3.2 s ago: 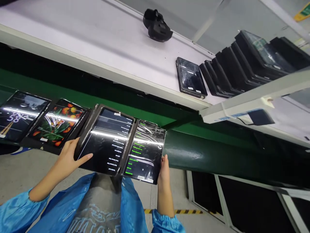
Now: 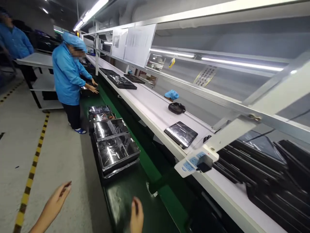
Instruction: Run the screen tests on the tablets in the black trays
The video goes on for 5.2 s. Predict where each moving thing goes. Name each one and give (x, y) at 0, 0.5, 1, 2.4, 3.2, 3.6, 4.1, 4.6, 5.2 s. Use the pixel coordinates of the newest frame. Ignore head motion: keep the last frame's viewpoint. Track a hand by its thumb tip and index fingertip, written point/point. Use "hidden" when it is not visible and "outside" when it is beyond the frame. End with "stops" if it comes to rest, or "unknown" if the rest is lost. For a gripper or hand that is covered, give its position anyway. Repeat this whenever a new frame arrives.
film-covered black tablet: (118, 151) (118, 151) (119, 139) (116, 141) stops
left hand: (72, 187)/(74, 185) (97, 136)/(99, 133) (100, 126)/(99, 124) (109, 135)/(114, 131) (95, 121)/(96, 121) (99, 123)/(99, 125) (99, 123)/(99, 125) (98, 122)/(101, 125) (96, 125)/(99, 126)
right hand: (137, 198)/(137, 194) (132, 155)/(138, 156) (105, 142)/(106, 139) (132, 147)/(135, 147) (131, 151)/(132, 151) (130, 151)/(132, 151) (126, 129)/(128, 128) (122, 125)/(122, 125) (129, 126)/(131, 127)

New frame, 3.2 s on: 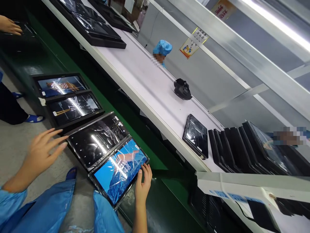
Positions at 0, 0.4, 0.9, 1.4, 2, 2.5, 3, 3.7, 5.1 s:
left hand: (66, 145)/(68, 138) (75, 136)/(75, 133) (75, 136)/(76, 133) (73, 134)/(79, 134) (71, 141)/(76, 136) (74, 139)/(78, 135) (74, 136)/(79, 131) (67, 146)/(67, 136) (80, 154)/(73, 143)
right hand: (141, 171)/(140, 166) (140, 171)/(140, 166) (124, 134)/(126, 129) (118, 131)/(116, 128) (128, 128)/(129, 125) (127, 128)/(130, 124) (126, 128)/(126, 125) (113, 143)/(111, 138) (113, 143)/(113, 122)

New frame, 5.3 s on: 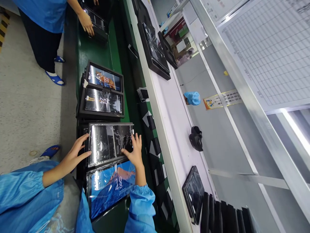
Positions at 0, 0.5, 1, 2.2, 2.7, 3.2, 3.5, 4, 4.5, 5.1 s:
left hand: (90, 149)/(89, 134) (89, 148)/(88, 134) (89, 148)/(88, 134) (88, 147)/(87, 134) (86, 147)/(86, 134) (86, 140)/(83, 125) (88, 150)/(91, 133) (92, 155)/(100, 146) (90, 145)/(86, 129) (83, 159)/(81, 142)
right hand: (122, 149)/(132, 134) (118, 158)/(131, 138) (130, 141)/(141, 135) (130, 143)/(130, 138) (134, 148)/(138, 142) (140, 161)/(140, 157) (136, 181)/(137, 175) (118, 174)/(119, 166) (135, 167)/(137, 161) (98, 204)/(121, 188)

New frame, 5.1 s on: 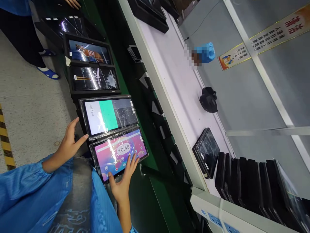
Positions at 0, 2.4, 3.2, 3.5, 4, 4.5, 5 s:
left hand: (85, 134)/(77, 117) (114, 96)/(114, 96) (113, 101)/(114, 94) (108, 104)/(114, 94) (111, 99)/(114, 94) (113, 101)/(114, 95) (111, 104)/(113, 93)
right hand: (110, 170)/(129, 155) (114, 173)/(134, 173) (122, 172)/(132, 172) stops

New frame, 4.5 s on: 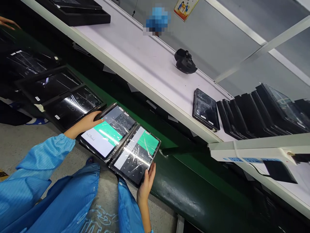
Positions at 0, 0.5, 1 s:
left hand: (105, 119)/(102, 112) (104, 122)/(100, 111) (97, 123)/(96, 115)
right hand: (148, 170)/(155, 164) (148, 170)/(155, 163) (152, 161)/(160, 156)

